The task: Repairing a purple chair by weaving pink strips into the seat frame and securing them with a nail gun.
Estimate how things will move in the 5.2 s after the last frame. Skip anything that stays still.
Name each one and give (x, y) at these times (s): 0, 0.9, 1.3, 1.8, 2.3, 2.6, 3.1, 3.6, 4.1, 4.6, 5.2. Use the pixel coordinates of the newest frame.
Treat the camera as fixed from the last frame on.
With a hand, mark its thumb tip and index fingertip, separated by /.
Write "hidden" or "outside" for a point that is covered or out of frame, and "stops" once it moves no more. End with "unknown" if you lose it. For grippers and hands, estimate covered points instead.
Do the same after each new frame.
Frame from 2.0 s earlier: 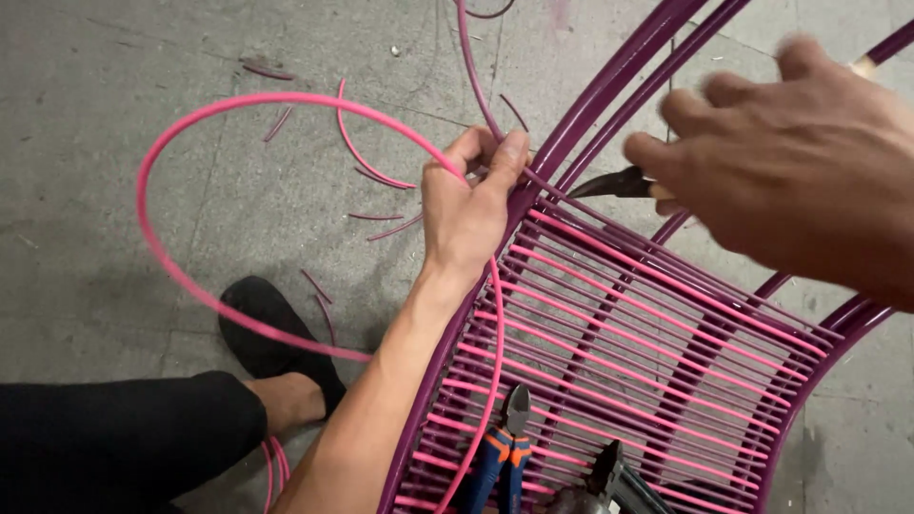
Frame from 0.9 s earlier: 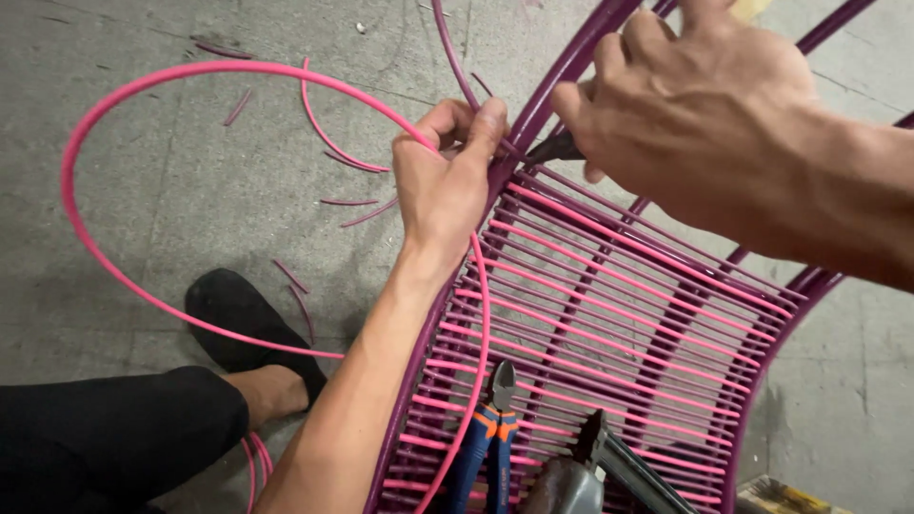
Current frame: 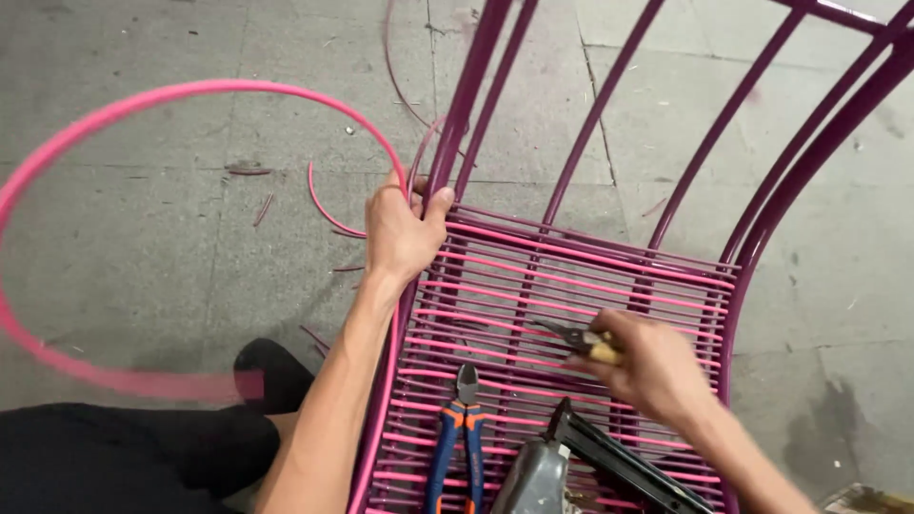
yellow-handled pruning shears: (594, 344) (562, 366) stops
blue and orange cutting pliers: (460, 431) (460, 431) (431, 409) (513, 248) (504, 230) (514, 240) (512, 244) (507, 354) (513, 395) stops
long pink plastic strip: (193, 89) (198, 133) (184, 129) (185, 208) (178, 218) (177, 217) (188, 215) (220, 165) (438, 159) (619, 244) (564, 220)
long purple plastic strip: (424, 143) (423, 142) (428, 140) (405, 158) (395, 161) (398, 160) (405, 156) (431, 111) (498, 35) (561, 180) (556, 244)
left hand: (448, 193)/(428, 190) (397, 180)/(410, 204) (404, 182)/(419, 205) (398, 213)/(414, 227) (390, 211)/(408, 227) (393, 209)/(409, 227) (396, 208)/(413, 224) (409, 170)/(429, 193) (471, 93)/(496, 125) (599, 228)/(624, 256) (727, 451)/(710, 449)
right hand: (580, 363)/(596, 334) (557, 370)/(570, 357) (414, 424)/(447, 383) (499, 261)/(505, 212) (487, 236)/(488, 208) (507, 209)/(500, 175) (495, 202)/(485, 176) (504, 383)/(512, 318) (730, 408)/(680, 417) (761, 388)/(712, 387) (708, 327)/(680, 341)

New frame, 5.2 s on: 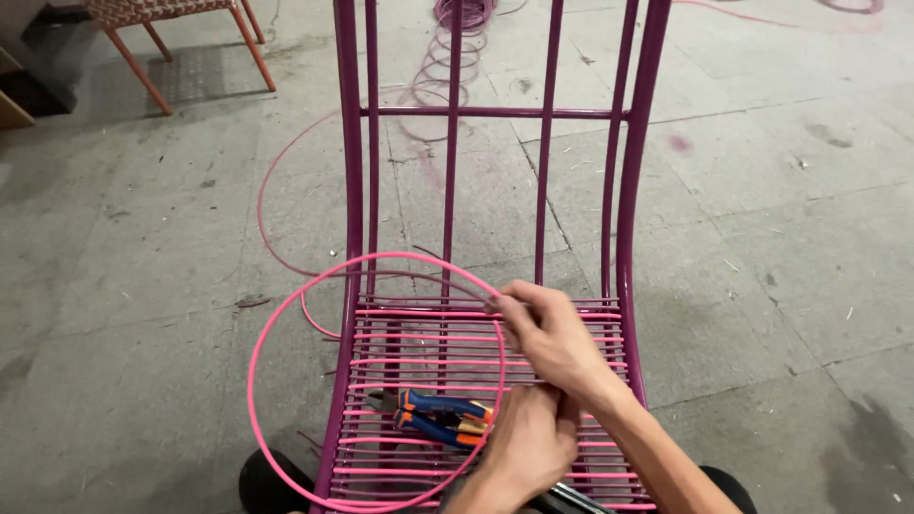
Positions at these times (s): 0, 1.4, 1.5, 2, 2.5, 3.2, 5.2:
long pink plastic strip: (378, 256) (340, 302) (404, 319) (523, 334) (517, 344) (411, 414) (414, 261)
long purple plastic strip: (378, 273) (401, 356) (404, 356) (291, 127) (266, 330) (355, 339) (418, 203)
right hand: (498, 302)/(493, 319) (505, 322)/(496, 315) (499, 326)/(487, 318) (599, 309)/(554, 311) (546, 335)/(533, 346) (542, 373)/(537, 384) (606, 264)/(593, 272)

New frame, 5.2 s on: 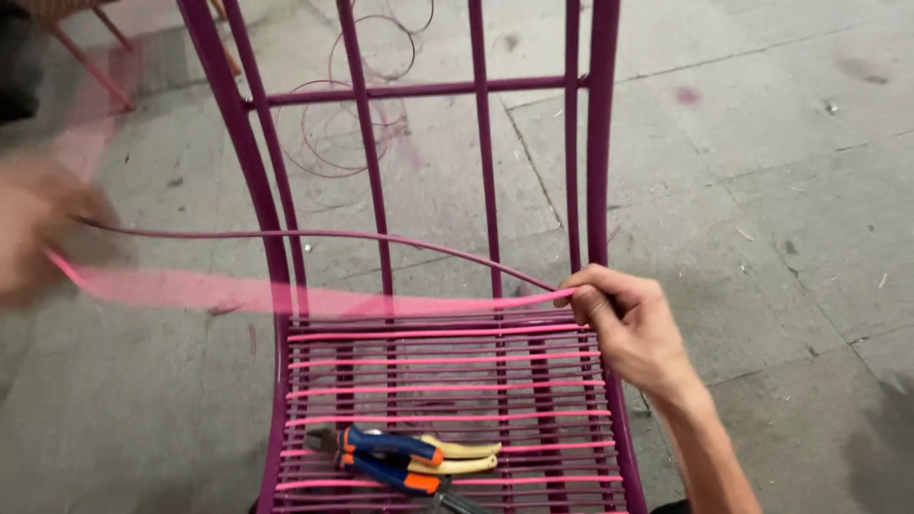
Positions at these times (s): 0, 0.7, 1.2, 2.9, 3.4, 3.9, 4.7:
gray nail gun: (454, 504) (454, 504) (454, 504) (454, 504) (574, 446) (692, 389) (632, 363)
long pink plastic strip: (343, 304) (420, 322) (422, 318) (409, 323) (404, 326) (388, 326) (382, 331)
long purple plastic strip: (343, 234) (377, 342) (380, 338) (354, 345) (349, 354) (341, 347) (340, 351)
right hand: (575, 292)/(561, 301) (613, 279)/(608, 271) (604, 283)/(581, 285) unknown

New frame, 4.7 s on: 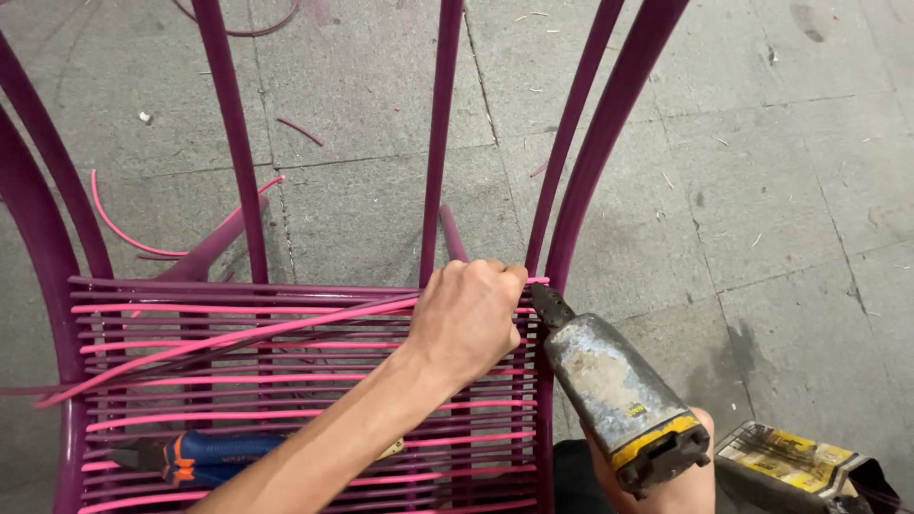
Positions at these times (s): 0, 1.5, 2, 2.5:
gray nail gun: (617, 393) (588, 418) (500, 500) outside
long pink plastic strip: (300, 324) (315, 322) (322, 336) (344, 338)
long purple plastic strip: (228, 357) (225, 367) (214, 391) (244, 395)
left hand: (494, 307)/(509, 287) (509, 316)/(520, 300) (529, 315)/(533, 309) (536, 324)/(535, 327)
right hand: (589, 422)/(591, 393) (584, 466)/(606, 418) unknown

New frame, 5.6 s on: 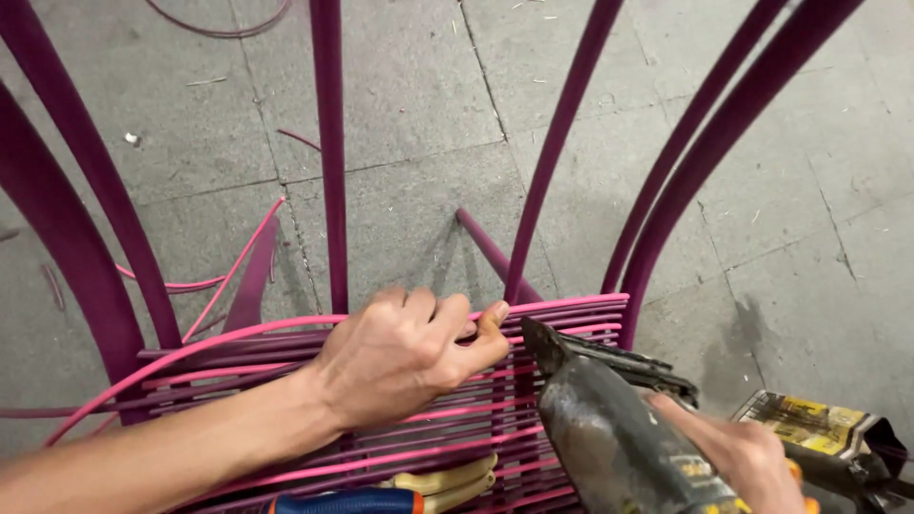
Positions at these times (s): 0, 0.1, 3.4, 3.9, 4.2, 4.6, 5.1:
blue and orange cutting pliers: (336, 505) (336, 505) (336, 505) (336, 505) (336, 505) (336, 505) outside
gray nail gun: (621, 428) (620, 429) (525, 484) (505, 498) (482, 513) outside outside
long pink plastic strip: (314, 320) (311, 325) (322, 336) (374, 329) (375, 337) (388, 345) (397, 343)
long purple plastic strip: (228, 383) (228, 388) (234, 400) (267, 407) (275, 415) (288, 423) (302, 440)
left hand: (471, 338)/(489, 315) (471, 340)/(486, 318) (468, 349)/(497, 332) (518, 327)/(525, 316) (545, 328)/(541, 311) (553, 336)/(556, 317) (553, 318)/(532, 315)
right hand: (703, 434)/(668, 393) (670, 447)/(655, 393) (561, 493)/(564, 469) unknown

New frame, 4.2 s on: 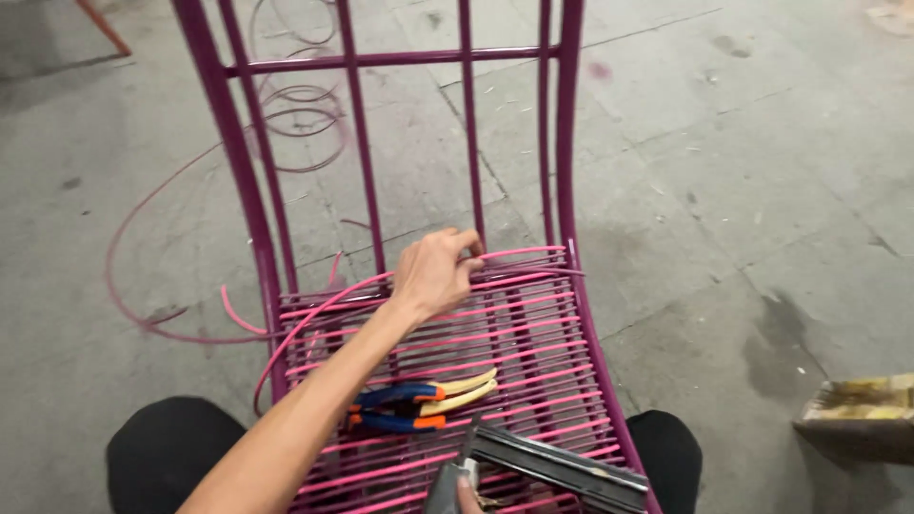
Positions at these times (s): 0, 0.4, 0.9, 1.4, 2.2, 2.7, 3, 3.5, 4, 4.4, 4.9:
blue and orange cutting pliers: (378, 408) (378, 408) (451, 401) (513, 325) (532, 299) (533, 389) (533, 402) stops
gray nail gun: (519, 479) (462, 465) (462, 465) (462, 465) (462, 465) (462, 465) (462, 465) (462, 465) (462, 465) (462, 465) hidden
long pink plastic strip: (374, 280) (381, 282) (383, 275) (383, 272) (381, 265) (369, 271) (435, 254) (456, 253) (475, 244) (471, 244) (468, 247)
long purple plastic strip: (321, 327) (328, 329) (334, 330) (338, 325) (334, 319) (327, 318) (466, 274) (486, 263) (474, 255) stops
left hand: (481, 262)/(478, 253) (488, 266)/(490, 256) (482, 253)/(468, 253) (467, 248)/(463, 253) (464, 255)/(461, 257) (467, 263)/(455, 255) (453, 268)/(436, 261) (466, 262)/(451, 261) (441, 258)/(462, 242) (455, 258)/(459, 254) (446, 266)/(456, 256)

